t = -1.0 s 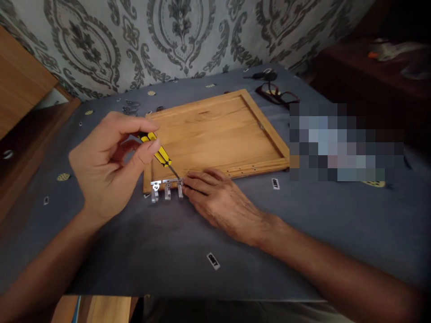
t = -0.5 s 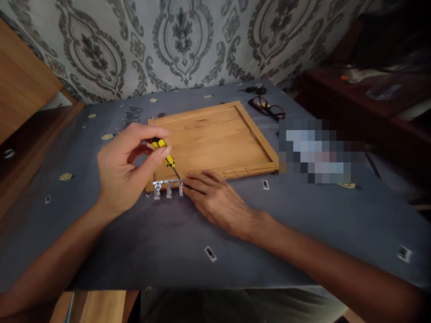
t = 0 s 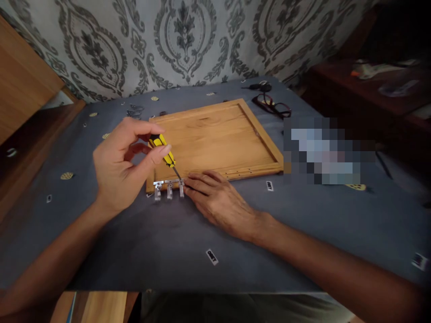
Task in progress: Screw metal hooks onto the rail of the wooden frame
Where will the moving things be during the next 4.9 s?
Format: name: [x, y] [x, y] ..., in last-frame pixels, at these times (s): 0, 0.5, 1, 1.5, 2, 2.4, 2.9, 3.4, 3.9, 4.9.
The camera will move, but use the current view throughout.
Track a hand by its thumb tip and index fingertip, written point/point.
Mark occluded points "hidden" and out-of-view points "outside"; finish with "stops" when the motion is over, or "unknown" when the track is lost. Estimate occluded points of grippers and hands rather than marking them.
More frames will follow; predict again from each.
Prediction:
left hand: [168, 147]/[167, 131] [169, 147]/[168, 133] [170, 147]/[170, 132] [169, 145]/[167, 130] [170, 148]/[168, 129] [170, 147]/[164, 126] [170, 147]/[170, 126] [167, 147]/[164, 122] [168, 148]/[167, 126] [170, 150]/[167, 127]

